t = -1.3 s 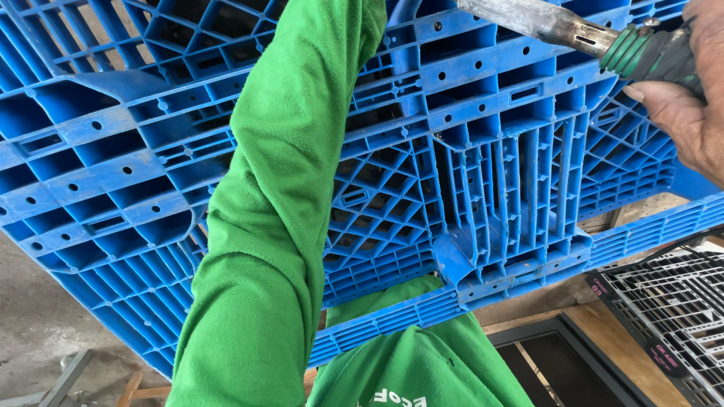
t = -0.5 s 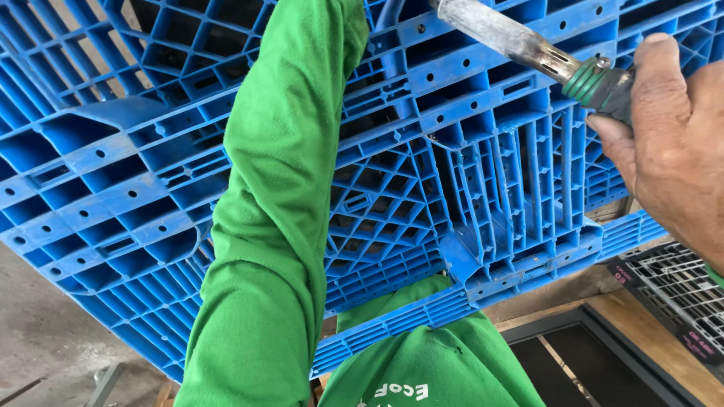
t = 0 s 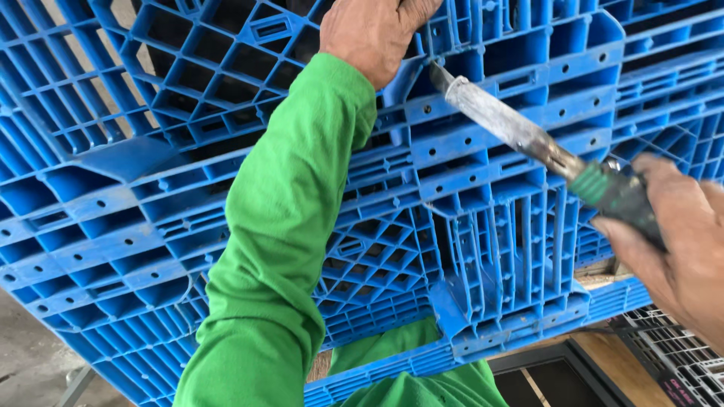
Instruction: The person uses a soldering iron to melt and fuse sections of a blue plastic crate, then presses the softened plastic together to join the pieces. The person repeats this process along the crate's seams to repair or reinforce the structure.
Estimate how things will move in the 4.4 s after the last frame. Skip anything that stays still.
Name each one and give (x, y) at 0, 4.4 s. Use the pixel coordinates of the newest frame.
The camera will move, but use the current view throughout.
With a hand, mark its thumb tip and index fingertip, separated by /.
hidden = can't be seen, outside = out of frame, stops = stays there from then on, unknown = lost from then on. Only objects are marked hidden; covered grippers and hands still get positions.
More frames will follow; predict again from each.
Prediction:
soldering iron with green and gray handle: (581, 176) (596, 179)
right hand: (601, 229)/(635, 181) (673, 244)/(623, 206)

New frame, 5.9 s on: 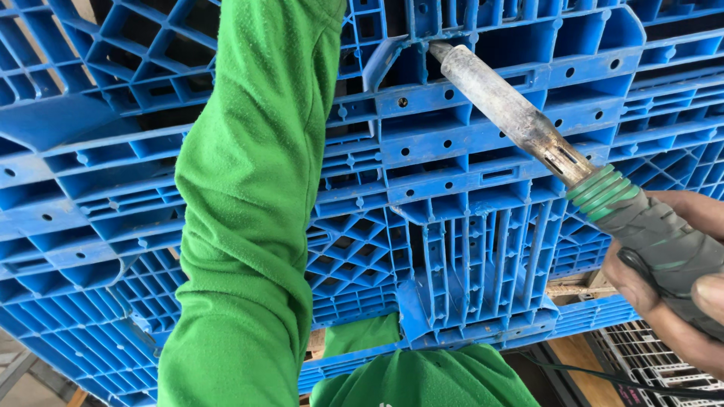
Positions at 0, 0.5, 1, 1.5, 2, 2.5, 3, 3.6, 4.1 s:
soldering iron with green and gray handle: (590, 183) (564, 159) (569, 166) (580, 173) (573, 177) (564, 176) (561, 187) stops
right hand: (634, 252)/(592, 247) (645, 226)/(602, 229) (667, 236)/(594, 202) (653, 243)/(609, 215) (655, 258)/(600, 207) (649, 247)/(594, 226) (644, 266)/(580, 235) (633, 271)/(572, 241) (626, 268)/(572, 221)

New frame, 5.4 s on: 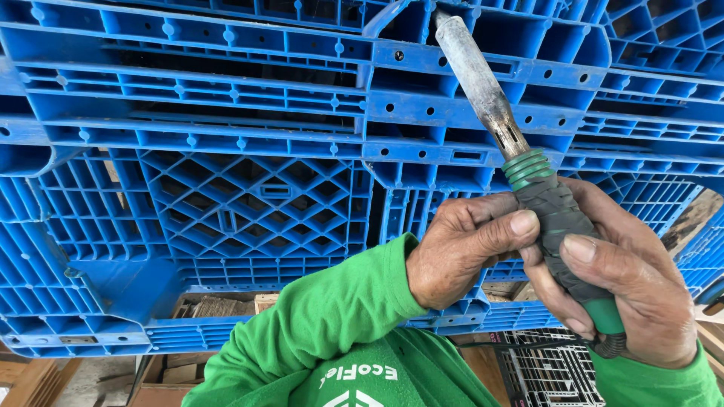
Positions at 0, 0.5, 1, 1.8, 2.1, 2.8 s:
soldering iron with green and gray handle: (525, 164) (531, 169) (527, 170) (517, 211) (488, 198) (428, 244)
left hand: (523, 218)/(550, 229) (527, 221)/(556, 235) (522, 224)/(555, 227) (509, 273)/(535, 268) (478, 249)/(502, 265) (396, 320)/(367, 336)
right hand: (588, 238)/(530, 197) (590, 248)/(536, 211) (579, 251)/(530, 206) (552, 303)/(522, 239) (507, 281)/(498, 218) (422, 347)/(372, 264)

